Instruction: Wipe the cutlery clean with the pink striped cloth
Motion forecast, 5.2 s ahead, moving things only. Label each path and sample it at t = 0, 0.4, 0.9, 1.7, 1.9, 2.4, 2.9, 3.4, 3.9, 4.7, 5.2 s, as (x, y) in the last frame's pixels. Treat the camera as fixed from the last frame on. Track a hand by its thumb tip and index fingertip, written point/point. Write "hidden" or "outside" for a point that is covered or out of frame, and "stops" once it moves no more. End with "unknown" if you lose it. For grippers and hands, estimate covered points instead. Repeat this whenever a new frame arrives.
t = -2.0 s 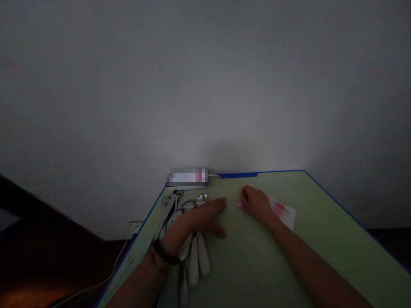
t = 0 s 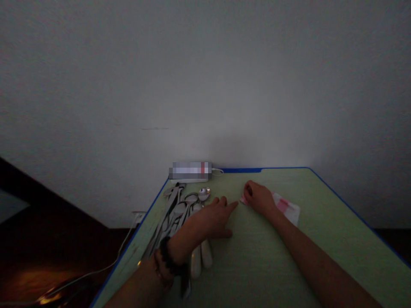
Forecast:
cream-handled fork: hidden hidden hidden (194, 223) (190, 225) (195, 219) (192, 222) (189, 226) (186, 229) (189, 226) (192, 223)
cream-handled fork: (206, 250) (206, 250) (206, 250) (206, 250) (206, 250) (206, 250) (197, 244) (199, 229) stops
cream-handled fork: (196, 260) (196, 260) (196, 260) (196, 260) (196, 260) (196, 260) (189, 249) (194, 232) (194, 229) (195, 230) hidden
left hand: (230, 234)/(237, 206) (231, 240)/(238, 211) (229, 234)/(227, 208) (205, 209)/(193, 211) (204, 208)/(193, 215) (205, 208)/(197, 208) (209, 228)/(210, 216) (204, 210)/(206, 199) (209, 207)/(209, 191) (211, 206)/(208, 197) (209, 206)/(210, 200)

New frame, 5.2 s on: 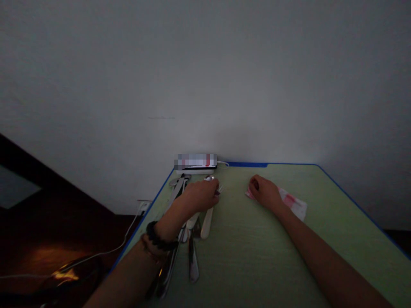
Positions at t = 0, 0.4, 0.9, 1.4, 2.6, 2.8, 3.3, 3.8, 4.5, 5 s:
pink and white striped cloth: (291, 202) (291, 202) (291, 202) (289, 200) (252, 187) (261, 188) (261, 173) (268, 169) (259, 168) (247, 184)
cream-handled fork: (196, 214) (196, 214) (197, 214) (200, 213) (223, 191) (228, 195) (225, 200) (237, 188) (231, 188) (231, 191)
left hand: (214, 198)/(215, 192) (214, 198)/(216, 191) (213, 199)/(216, 192) (214, 200)/(218, 191) (227, 195)/(225, 191) (229, 197)/(229, 195) (230, 206)/(234, 199) (235, 198)/(240, 192) (236, 191)/(233, 186) (237, 192)/(237, 192)
right hand: (252, 185)/(252, 186) (252, 185)/(252, 186) (252, 185)/(252, 186) (249, 189)/(248, 188) (244, 198)/(246, 177) (241, 200)/(247, 180) (261, 172)/(257, 170) (279, 168)/(274, 165) (267, 168)/(264, 159) (255, 173)/(254, 176)

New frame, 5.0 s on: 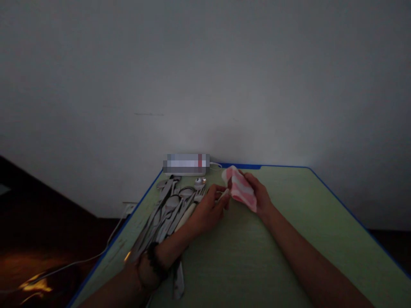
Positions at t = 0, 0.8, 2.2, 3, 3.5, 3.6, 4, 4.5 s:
pink and white striped cloth: (240, 187) (252, 178) (237, 182) (235, 184) (233, 185) (235, 185) (244, 178) (239, 182)
cream-handled fork: (223, 195) (228, 188) (232, 192) (234, 202) (234, 205) (236, 204) (237, 193) (235, 193)
left hand: (229, 196)/(229, 195) (228, 195)/(228, 188) (234, 206)/(238, 200) (236, 221)/(242, 220) (237, 225)/(242, 224) (237, 225)/(242, 224) (233, 214)/(241, 215) (234, 214)/(241, 215)
right hand: (249, 176)/(247, 180) (252, 172)/(247, 171) (240, 178)/(235, 180) (236, 180)/(235, 179) (234, 182)/(232, 178) (237, 178)/(233, 177) (246, 177)/(242, 174) (244, 176)/(236, 176)

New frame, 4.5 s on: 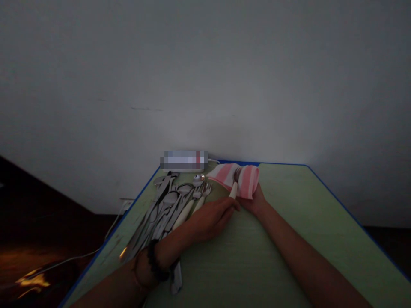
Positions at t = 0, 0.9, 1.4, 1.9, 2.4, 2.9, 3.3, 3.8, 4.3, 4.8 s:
pink and white striped cloth: (238, 179) (233, 179) (233, 177) (231, 181) (232, 177) (230, 180) (229, 183) (232, 179) (241, 177) (231, 180)
cream-handled fork: (234, 190) (230, 190) (235, 194) (233, 201) (233, 196) (233, 200) (232, 200) (235, 199) (237, 192) (235, 200)
left hand: (232, 212)/(239, 212) (227, 204)/(232, 209) (234, 211)/(237, 205) (235, 212)/(228, 215) (234, 209)/(230, 211) (235, 211)/(229, 214) (234, 209)/(230, 209) (236, 212)/(230, 213) stops
right hand: (243, 173)/(235, 173) (235, 178)/(235, 174) (242, 170)/(234, 172) (235, 177)/(232, 174) (243, 169)/(234, 173) (240, 172)/(233, 176) (236, 175)/(232, 178) (243, 169)/(234, 173) (248, 167)/(238, 170) (237, 174)/(233, 173)

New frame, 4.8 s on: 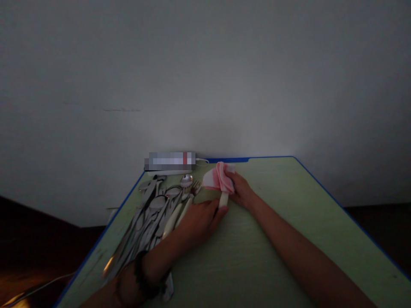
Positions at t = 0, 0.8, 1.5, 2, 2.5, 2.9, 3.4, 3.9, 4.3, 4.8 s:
pink and white striped cloth: (220, 178) (221, 176) (222, 175) (226, 175) (220, 180) (219, 176) (228, 176) (221, 177) (219, 180) (219, 180)
right hand: (225, 171)/(221, 171) (229, 165)/(220, 171) (233, 163)/(222, 169) (231, 166)/(223, 169) (226, 178)/(223, 176) (225, 171)/(221, 172) (235, 165)/(225, 168) (228, 166)/(221, 171) (225, 172)/(221, 173) (225, 173)/(221, 172)

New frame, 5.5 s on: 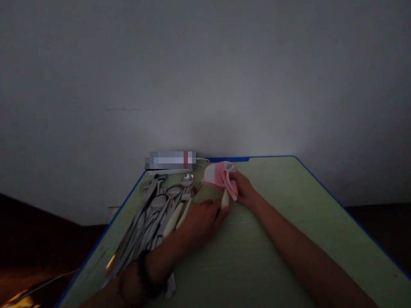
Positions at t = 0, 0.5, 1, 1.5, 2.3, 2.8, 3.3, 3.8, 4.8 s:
pink and white striped cloth: (224, 168) (228, 158) (222, 173) (221, 165) (228, 167) (222, 172) (219, 178) (238, 202) (257, 197)
cream-handled fork: (225, 197) (229, 182) hidden hidden hidden hidden hidden hidden hidden
left hand: (228, 210)/(221, 214) (218, 202)/(208, 209) (214, 152)/(209, 152) (216, 163)/(212, 156) (221, 171)/(215, 174) (217, 169)/(212, 172) (222, 161)/(217, 164) (227, 169)/(215, 182) (237, 172)/(218, 189)

